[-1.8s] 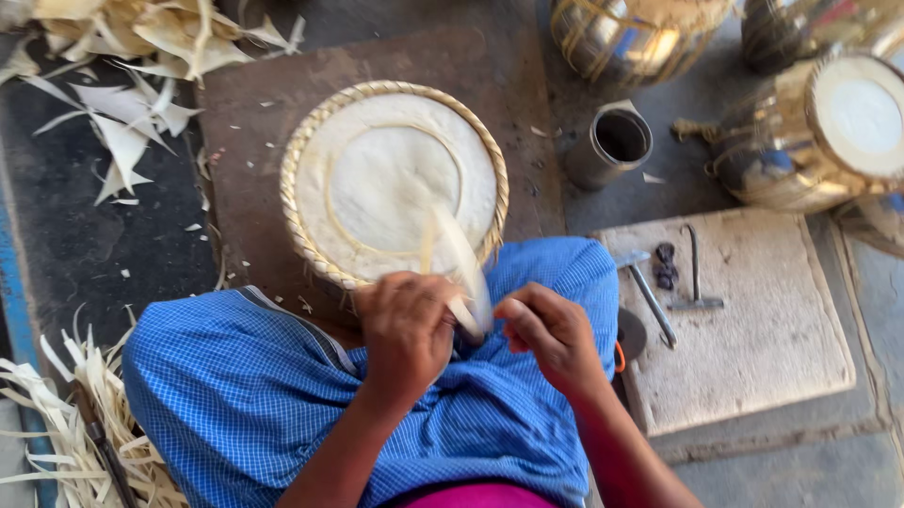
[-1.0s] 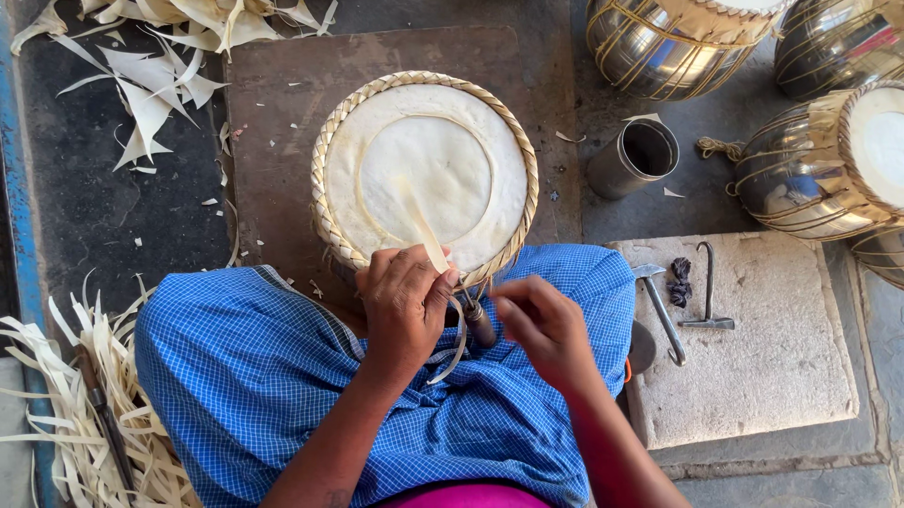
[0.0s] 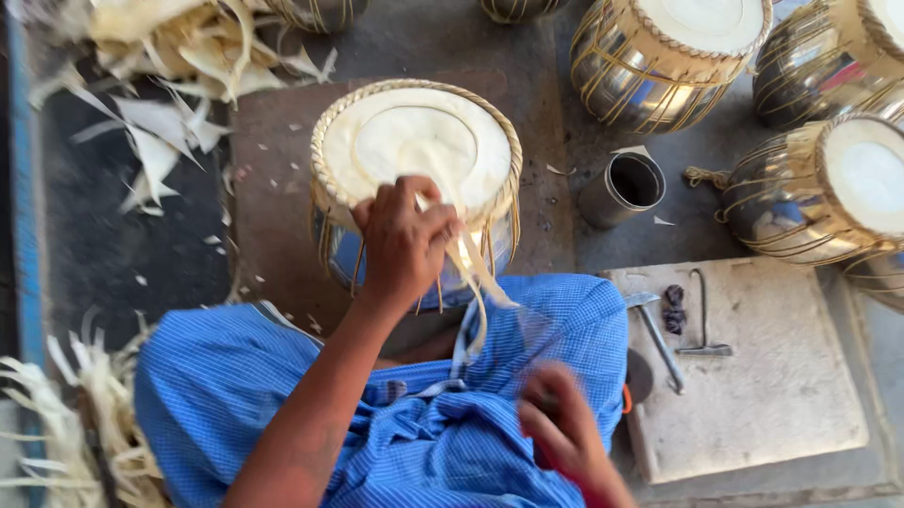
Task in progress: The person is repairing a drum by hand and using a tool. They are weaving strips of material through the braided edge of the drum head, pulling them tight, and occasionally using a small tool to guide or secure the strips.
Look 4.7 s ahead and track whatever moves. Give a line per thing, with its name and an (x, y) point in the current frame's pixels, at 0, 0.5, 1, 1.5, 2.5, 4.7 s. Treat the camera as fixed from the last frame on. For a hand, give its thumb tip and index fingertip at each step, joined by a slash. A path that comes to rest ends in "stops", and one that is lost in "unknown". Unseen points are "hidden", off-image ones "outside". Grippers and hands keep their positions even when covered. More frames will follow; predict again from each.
drum with white head and braided rim: (415, 183) (418, 217) (421, 220) (421, 219) (422, 221) (424, 227)
awl with wooden handle: (541, 378) (522, 495) (522, 495) (522, 495) (522, 495) (646, 196)
pale hide strip: (477, 268) (461, 292) (497, 379) (503, 358) (467, 374) (467, 374)
pale hide strip: (477, 317) (477, 317) (477, 317) (477, 317) (440, 395) (413, 370)
left hand: (462, 228)/(454, 223) (458, 320)/(466, 310) (458, 327)/(460, 322) (464, 332)/(469, 302) (453, 330)/(462, 288) (418, 297)/(411, 268)
right hand: (518, 409)/(526, 372) (493, 346)/(498, 337) (500, 377)/(504, 352) (502, 357)/(514, 347) (458, 346)/(475, 349) (709, 162)/(690, 146)

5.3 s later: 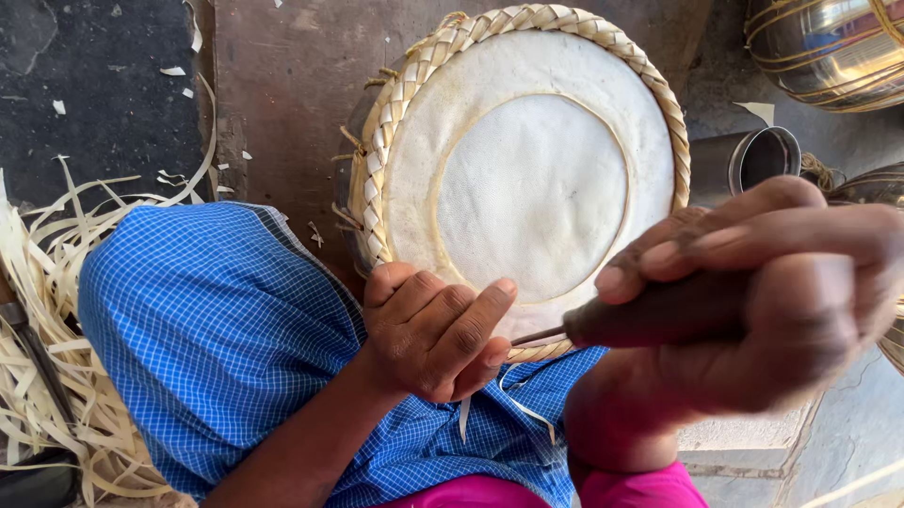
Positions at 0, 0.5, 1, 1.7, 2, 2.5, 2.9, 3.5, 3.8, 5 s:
awl with wooden handle: (650, 316) (539, 312) (531, 292) (531, 292) (531, 292) (531, 292) (531, 292) (520, 284) (530, 296) (569, 355)
pale hide strip: (465, 416) (465, 416) (458, 382) (429, 374) (437, 374) (444, 366) (444, 358) (431, 352) (431, 357) (439, 358)
left hand: (506, 340)/(512, 278) (487, 332)/(484, 261) (468, 344)/(448, 332) (442, 351)/(461, 338) (479, 379)/(486, 346) (456, 333)/(460, 331) (456, 330)/(461, 329) (442, 318)/(445, 312) (442, 320)/(445, 311) (454, 313)/(435, 306)
right hand: (802, 251)/(686, 252) (552, 301)/(517, 339) (456, 357)/(460, 346) (495, 364)/(500, 357) (480, 367)/(481, 357) (542, 339)/(556, 336) (525, 346)/(546, 336) (470, 211)/(505, 184) (494, 210)/(511, 187) (528, 235)/(528, 227)

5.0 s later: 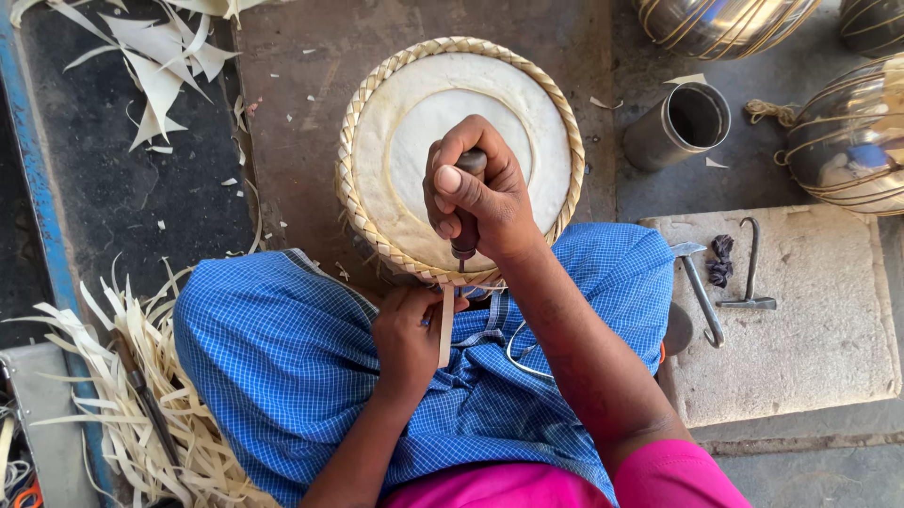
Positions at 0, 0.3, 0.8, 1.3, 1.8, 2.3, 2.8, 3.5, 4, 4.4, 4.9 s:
drum with white head and braided rim: (460, 167) (460, 167) (461, 163) (457, 167) (457, 163) (459, 156) (457, 160) (436, 167) (451, 169) (453, 164) (455, 163)
awl with wooden handle: (466, 212) (454, 199) (515, 251) (505, 383) (505, 383) (505, 383) (505, 383) (684, 267) (724, 111) (683, 124) (592, 153)
pale hide strip: (446, 327) (442, 325) (454, 294) (454, 298) (571, 215) (557, 297) (493, 181) stops
left hand: (459, 299)/(443, 299) (461, 289)/(443, 259) (477, 280)/(465, 255) (439, 292)/(446, 251) (448, 291)/(454, 257) (477, 287)/(468, 266) (481, 298)/(471, 264) (438, 275)/(434, 263) (452, 278)/(446, 266) (460, 274)/(457, 266) (469, 283)/(466, 274)
right hand: (449, 173)/(453, 173) (429, 186)/(453, 139) (519, 274)/(525, 222) (505, 299)/(513, 267) (547, 249)/(536, 219) (485, 272)/(489, 254) (604, 208)/(587, 219) (638, 299)/(634, 280) (689, 117)/(720, 94) unknown

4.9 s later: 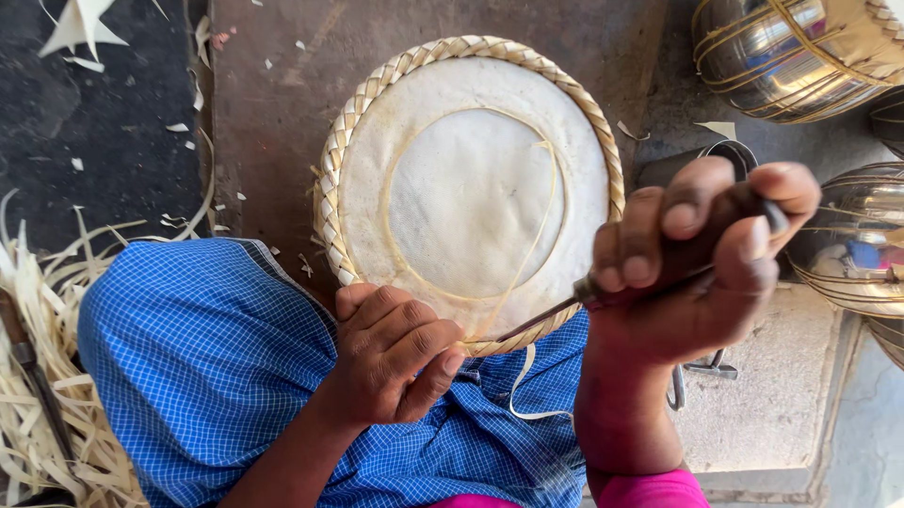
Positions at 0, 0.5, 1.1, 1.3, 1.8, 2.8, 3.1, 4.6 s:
awl with wooden handle: (657, 265) (545, 274) (491, 294) stops
pale hide strip: (514, 395) (514, 395) (514, 395) (459, 357) (433, 337) (422, 374) (437, 409) (421, 391)
left hand: (461, 352)/(457, 333) (454, 312)/(453, 274) (422, 332)/(420, 301) (417, 341)/(417, 313) (429, 325)/(435, 329) (434, 379)/(452, 365) (467, 391)/(481, 366) (446, 317)/(447, 307)
right hand: (761, 238)/(746, 217) (569, 256)/(528, 263) (552, 349)/(541, 339) (450, 386)/(455, 371) (411, 390)/(413, 391) (465, 385)/(476, 374) (476, 396)/(480, 389) (402, 467)/(398, 436)

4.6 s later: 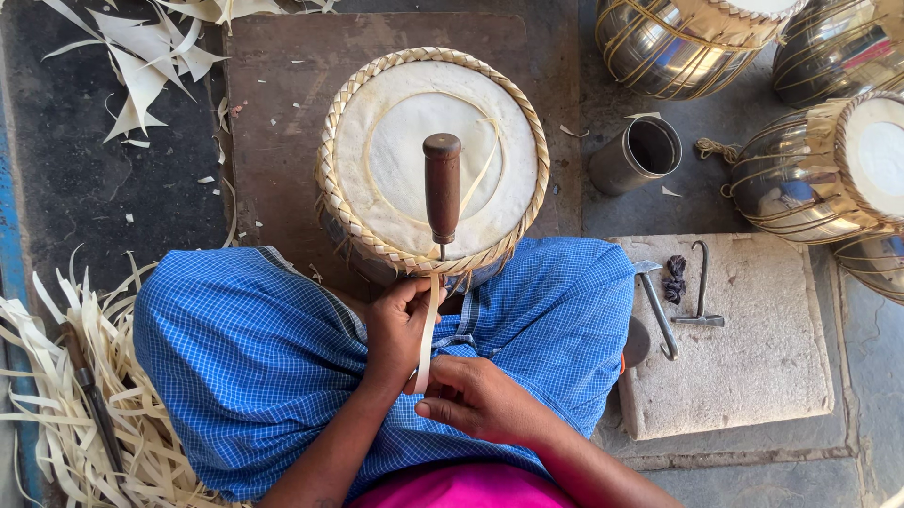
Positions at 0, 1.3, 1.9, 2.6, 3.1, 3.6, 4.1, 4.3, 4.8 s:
awl with wooden handle: (442, 195) (442, 195) (463, 210) (721, 55) (477, 366) stops
pale hide strip: (425, 353) (451, 329) (450, 321) (449, 324) (454, 308) (440, 306) (445, 314) (438, 317) (442, 310)
left hand: (440, 292)/(440, 286) (442, 289)/(441, 278) (440, 293)/(424, 290) (453, 302)/(474, 284) (455, 273)/(445, 258) (467, 265)/(459, 249) (473, 260)/(470, 243) (469, 269)/(469, 252) (459, 274)/(458, 255)
right hand: (415, 412)/(410, 392) (468, 293)/(474, 292) (457, 162)/(452, 132) (666, 97)/(623, 119) (495, 309)/(496, 292) (468, 274)/(490, 260) (380, 400)/(347, 337) (450, 307)/(457, 265) (504, 259)/(508, 221)

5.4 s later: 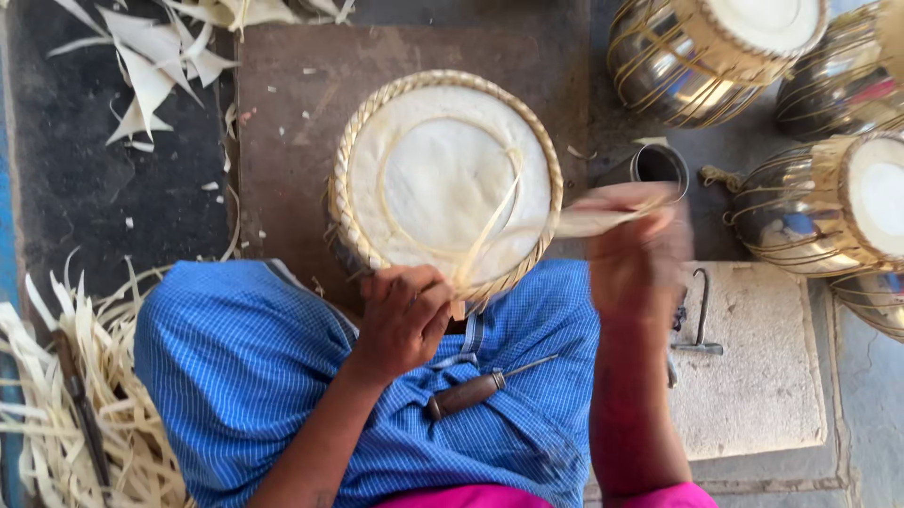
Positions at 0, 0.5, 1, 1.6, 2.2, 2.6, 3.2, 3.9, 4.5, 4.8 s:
drum with white head and braided rim: (446, 190) (445, 186) (444, 180) (446, 187) (439, 184) (435, 175) (436, 174) (434, 178) (440, 174) (443, 181)
awl with wooden handle: (480, 388) (480, 388) (480, 388) (457, 399) (664, 287) (559, 240) (555, 249) (547, 371) (503, 372) (492, 366)
pale hide strip: (565, 226) (568, 201) (530, 321) (514, 165) stops
left hand: (450, 304)/(453, 289) (464, 314)/(458, 290) (471, 307)/(458, 295) (475, 297)/(463, 286) (468, 305)/(458, 294) (468, 304)/(465, 301) (468, 306)/(464, 304) (477, 316)/(464, 306) (473, 300)/(465, 293) (483, 245)/(471, 220)
right hand: (635, 241)/(581, 216) (521, 281)/(536, 223) (485, 268)/(486, 263) (489, 389)/(475, 371) (754, 301)/(761, 253) (664, 280)/(671, 240) (657, 304)/(669, 274) (573, 429)/(562, 375) (523, 393)/(501, 356) (501, 379)/(488, 338)

